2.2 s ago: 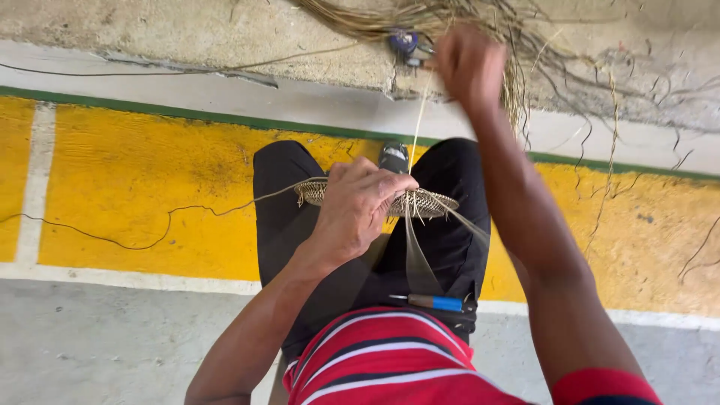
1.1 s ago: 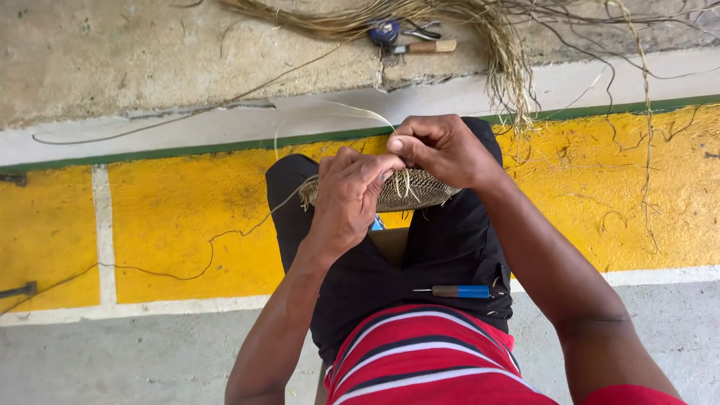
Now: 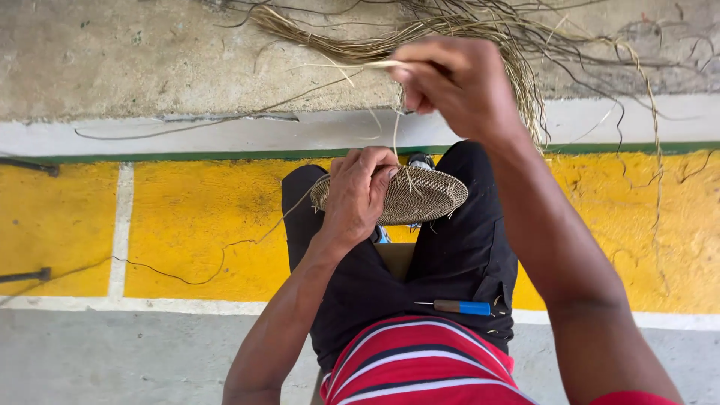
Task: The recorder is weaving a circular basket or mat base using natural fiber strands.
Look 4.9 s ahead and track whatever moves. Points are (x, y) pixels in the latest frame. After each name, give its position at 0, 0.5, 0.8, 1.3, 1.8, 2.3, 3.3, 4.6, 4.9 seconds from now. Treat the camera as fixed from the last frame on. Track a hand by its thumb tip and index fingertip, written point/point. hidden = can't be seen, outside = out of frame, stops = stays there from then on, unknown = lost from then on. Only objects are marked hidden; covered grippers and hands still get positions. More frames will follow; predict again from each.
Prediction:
round woven basket base: (389, 195) (379, 199) (377, 195) (367, 196) (374, 192) (372, 194) (373, 196) (378, 206) (377, 204)
pale fiber weaving strand: (396, 126) (430, 239) (437, 264) (392, 248) (457, 195) (489, 190) (424, 106) (427, 191) (462, 159)
left hand: (396, 169)/(394, 156) (399, 175)/(402, 159) (400, 161)/(407, 160) (383, 166)/(401, 157) (374, 149)/(399, 149) (377, 160)/(392, 155) (380, 169)/(385, 150) (397, 193)/(415, 165) (397, 192)/(416, 172)
right hand: (401, 67)/(394, 63) (426, 177)/(417, 170) (448, 180)/(438, 184) (405, 174)/(399, 178) (561, 186)/(538, 173) (537, 211)/(510, 194) (409, 172)/(413, 169) (416, 146)/(412, 147) (421, 150)/(417, 163)

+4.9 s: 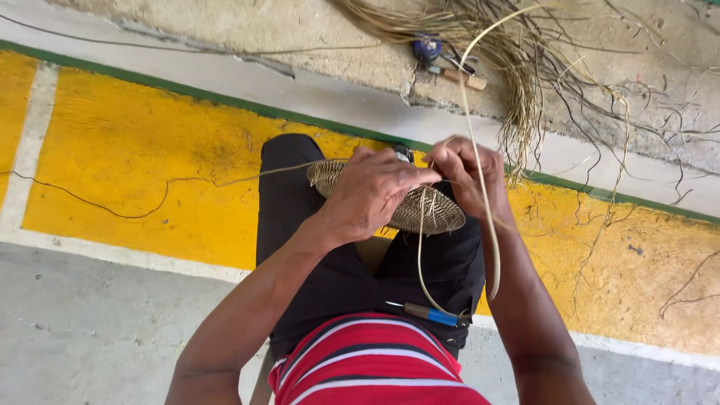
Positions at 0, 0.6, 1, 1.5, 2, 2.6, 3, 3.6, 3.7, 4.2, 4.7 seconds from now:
pale fiber weaving strand: (479, 174) (488, 54) (444, 184) (442, 175) (440, 173) (425, 227) (435, 231) (446, 210) (416, 159) (426, 169) (449, 232)
left hand: (410, 191)/(437, 175) (409, 187)/(436, 174) (411, 183)/(437, 169) (412, 176)/(420, 162) (411, 177)/(418, 163) (408, 174)/(409, 168) (409, 177)/(412, 167) (406, 192)/(398, 180) (408, 192)/(403, 181) (407, 191)/(411, 180) (401, 194)/(422, 180)
right hand: (442, 155)/(432, 166) outside/(602, 4) (467, 195)/(476, 185) (464, 179)/(472, 175) (461, 179)/(467, 176) (420, 185)/(427, 180) (420, 188)/(427, 180) (414, 174)/(410, 175) (418, 138)/(415, 142) (423, 148)/(422, 151) (446, 179)/(439, 180)

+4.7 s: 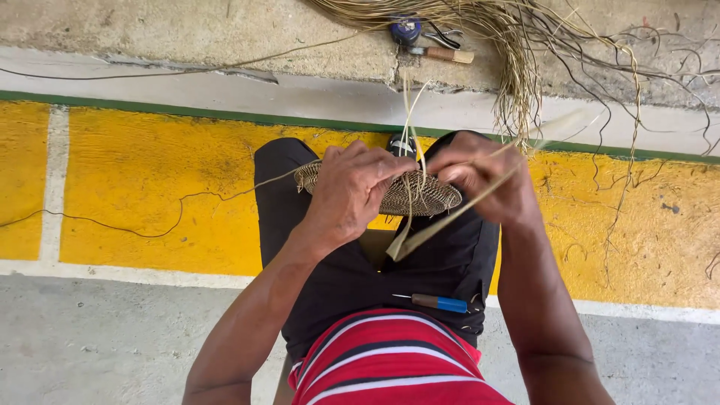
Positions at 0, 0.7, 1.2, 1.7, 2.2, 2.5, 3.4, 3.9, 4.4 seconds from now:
round woven basket base: (378, 189) (377, 186) (374, 186) (383, 188) (396, 193) (391, 191) (390, 188) (377, 194) (373, 188)
pale fiber weaving strand: (450, 214) (437, 177) (448, 195) (406, 147) (403, 140) (403, 142) (403, 122) (465, 211) (433, 75)
right hand: (440, 159)/(433, 160) (407, 154)/(409, 155) (411, 148)/(411, 153) (428, 87)/(417, 108) (421, 70)/(421, 87) (427, 101)/(406, 123) (405, 89)/(413, 110) (428, 142)/(419, 152) outside

